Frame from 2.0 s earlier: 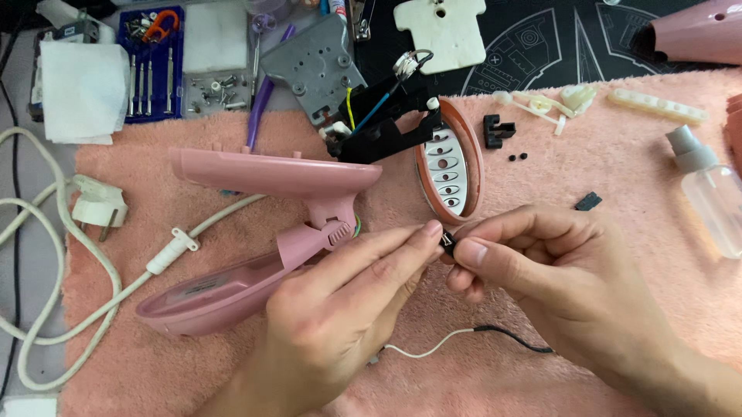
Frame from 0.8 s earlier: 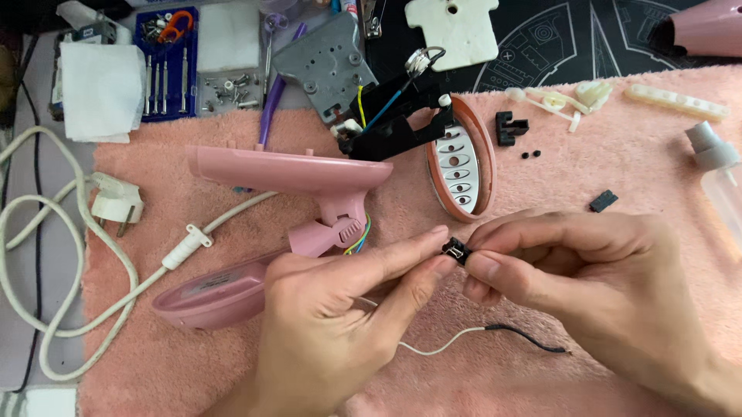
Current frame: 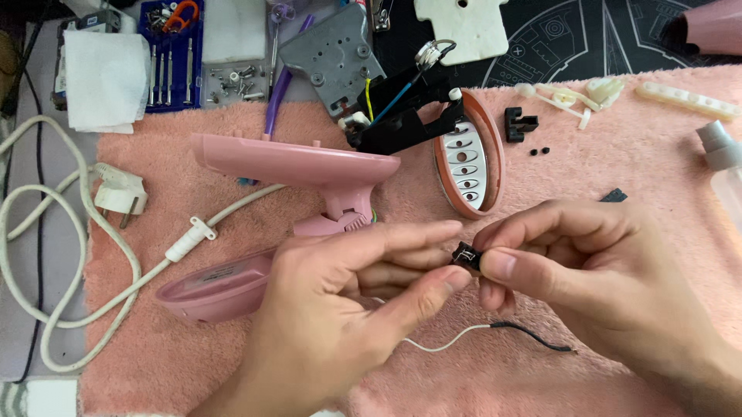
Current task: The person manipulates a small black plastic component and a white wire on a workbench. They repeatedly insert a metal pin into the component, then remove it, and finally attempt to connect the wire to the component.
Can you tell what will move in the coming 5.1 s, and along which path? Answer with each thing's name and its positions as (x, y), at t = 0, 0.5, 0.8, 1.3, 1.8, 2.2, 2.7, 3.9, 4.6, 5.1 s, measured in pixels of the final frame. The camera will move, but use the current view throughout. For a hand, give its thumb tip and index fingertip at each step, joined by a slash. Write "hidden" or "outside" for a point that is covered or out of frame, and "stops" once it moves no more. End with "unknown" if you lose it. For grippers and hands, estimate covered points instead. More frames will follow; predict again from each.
small black plastic switch housing: (467, 256) (459, 256) (457, 264) (461, 264) (457, 259) (453, 256) (455, 258) (449, 242) stops
left hand: (464, 290)/(460, 225) (449, 274)/(465, 240) (445, 276)/(459, 257) (445, 282)/(464, 251) (438, 275)/(453, 253) (432, 270)/(447, 248) (434, 270)/(454, 245) (429, 256)/(442, 233) (422, 250)/(431, 228) (427, 252)/(436, 232)
right hand: (495, 264)/(490, 266) (486, 264)/(471, 262) (482, 269)/(463, 258) (489, 268)/(466, 260) (486, 264)/(472, 251) (479, 283)/(466, 254) (480, 278)/(467, 256) (561, 221)/(547, 212) (521, 247)/(527, 235) (517, 232)/(519, 230)

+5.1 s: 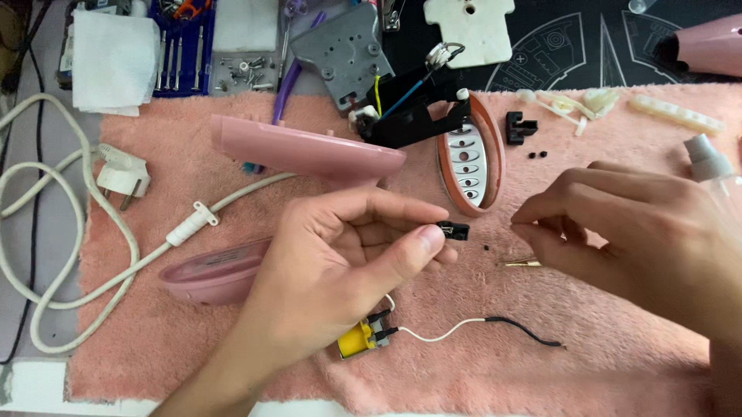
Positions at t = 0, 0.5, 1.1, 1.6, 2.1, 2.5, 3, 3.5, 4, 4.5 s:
small black plastic switch housing: (453, 231) (457, 236) (459, 236) (462, 238) (464, 237) (465, 238) (470, 241) (466, 240) (462, 231) (463, 232)
left hand: (435, 241)/(444, 224) (439, 248)/(450, 224) (441, 249)/(452, 227) (450, 256)/(458, 232) (452, 255)/(456, 233) (451, 255)/(458, 234) (452, 257)/(463, 235) (444, 249)/(458, 228) stops
right hand: (518, 229)/(520, 227) (492, 261)/(502, 245) (481, 263)/(492, 244) (470, 289)/(466, 246) (475, 276)/(474, 245) (476, 271)/(474, 250) (478, 271)/(477, 251) (514, 223)/(519, 211) (517, 220)/(518, 206) (507, 226)/(508, 217)

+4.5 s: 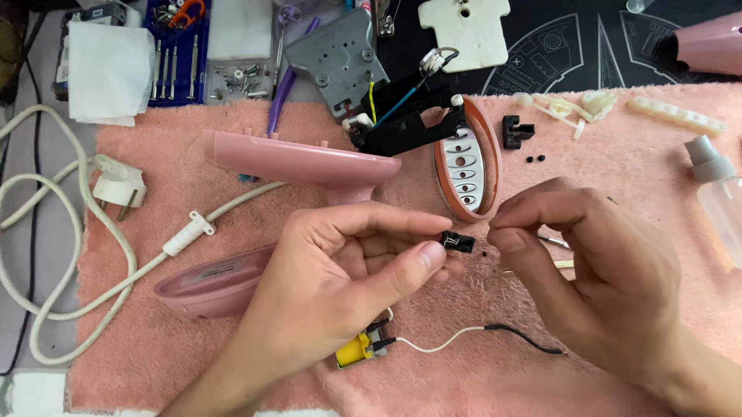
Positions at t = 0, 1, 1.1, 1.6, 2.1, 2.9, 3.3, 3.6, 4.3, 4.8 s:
tiny metal contact pin: hidden hidden hidden (474, 240) hidden hidden hidden hidden hidden (497, 248)
right hand: (504, 235)/(505, 226) (488, 238)/(493, 232) (484, 239)/(492, 233) (482, 244)/(489, 238) (501, 261)/(533, 267) (484, 266)/(504, 255) (485, 263)/(512, 262) (479, 274)/(510, 230) (491, 273)/(537, 199) (490, 272)/(545, 200)

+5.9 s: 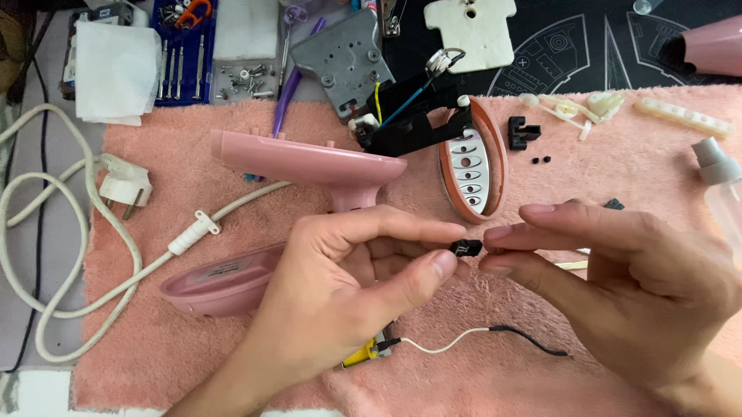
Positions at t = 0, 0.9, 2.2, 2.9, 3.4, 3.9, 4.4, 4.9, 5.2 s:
right hand: (491, 263)/(538, 208) (484, 267)/(530, 220) (522, 257)/(580, 226) (505, 243)/(500, 217) (501, 248)/(493, 220) (504, 238)/(505, 226) (508, 240)/(493, 211) (513, 249)/(499, 215) (510, 247)/(497, 233)

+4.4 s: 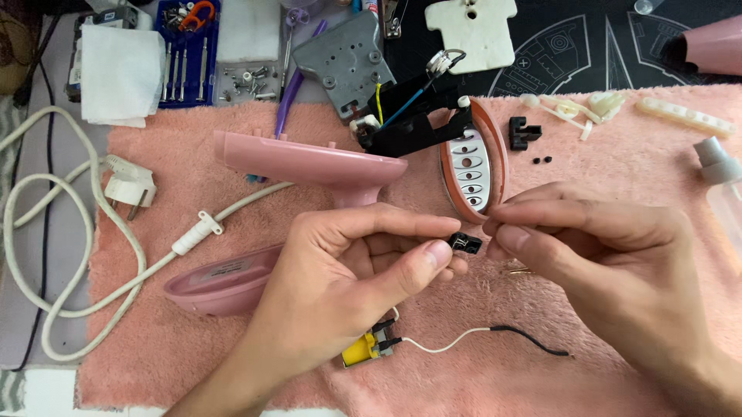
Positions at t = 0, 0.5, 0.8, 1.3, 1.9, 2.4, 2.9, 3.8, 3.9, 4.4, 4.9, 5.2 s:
small black plastic switch housing: (465, 243) (466, 242) (467, 243) (467, 250) (464, 245) (463, 232) (458, 233) (448, 235) stops
tiny metal contact pin: hidden (503, 233) hidden hidden hidden (465, 238) (486, 256) (481, 281) (478, 278) (478, 279) (475, 278) (478, 271)
thin white wire with metal terminal: (397, 312) (397, 312) (397, 312) (397, 312) (397, 312) (397, 312) (405, 299) (420, 277) stops
left hand: (445, 256)/(458, 230) (445, 256)/(461, 231) (447, 258)/(460, 232) (445, 263)/(460, 237) (457, 266)/(459, 220) (455, 253)/(456, 211) (454, 273)/(475, 246) (466, 279)/(477, 270) (460, 281)/(475, 270) (459, 282)/(473, 267) (458, 279)/(470, 267) (466, 281)/(470, 256)
right hand: (508, 239)/(493, 211) (512, 248)/(498, 214) (510, 247)/(496, 232) (503, 260)/(486, 241) (483, 251)/(481, 244) (486, 240)/(474, 231) (491, 252)/(477, 237) (503, 283)/(492, 269) (504, 280)/(486, 271) (497, 279)/(487, 268) (490, 275)/(486, 268) (495, 276)/(492, 263)

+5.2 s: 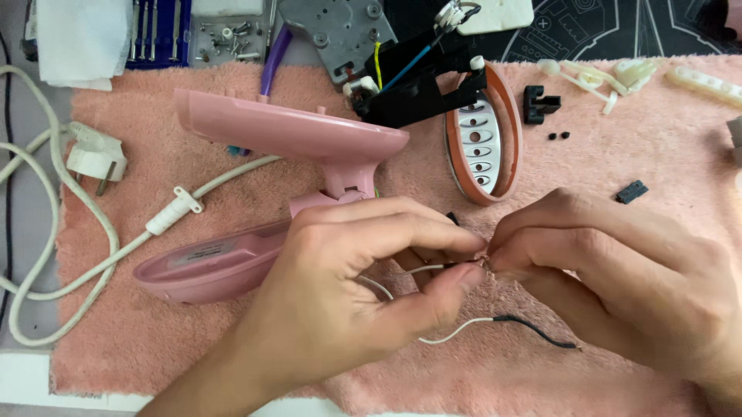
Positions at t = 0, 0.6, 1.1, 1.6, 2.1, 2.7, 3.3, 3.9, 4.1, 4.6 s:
tiny metal contact pin: (486, 262) (483, 277) (491, 290) stops
thin white wire with metal terminal: (422, 269) (413, 276) (450, 286) (471, 292) stops
left hand: (474, 274)/(479, 245) (473, 292)/(468, 290) (481, 293)/(480, 277) (480, 294)/(481, 279) (481, 289)/(478, 283) (479, 291)/(478, 283) (476, 291)/(482, 286) (475, 286)/(480, 286) (477, 291)/(483, 286) (478, 295)/(483, 289)
right hand: (506, 268)/(503, 252) (495, 290)/(488, 261) (506, 315)/(499, 279) (502, 300)/(502, 274) stops

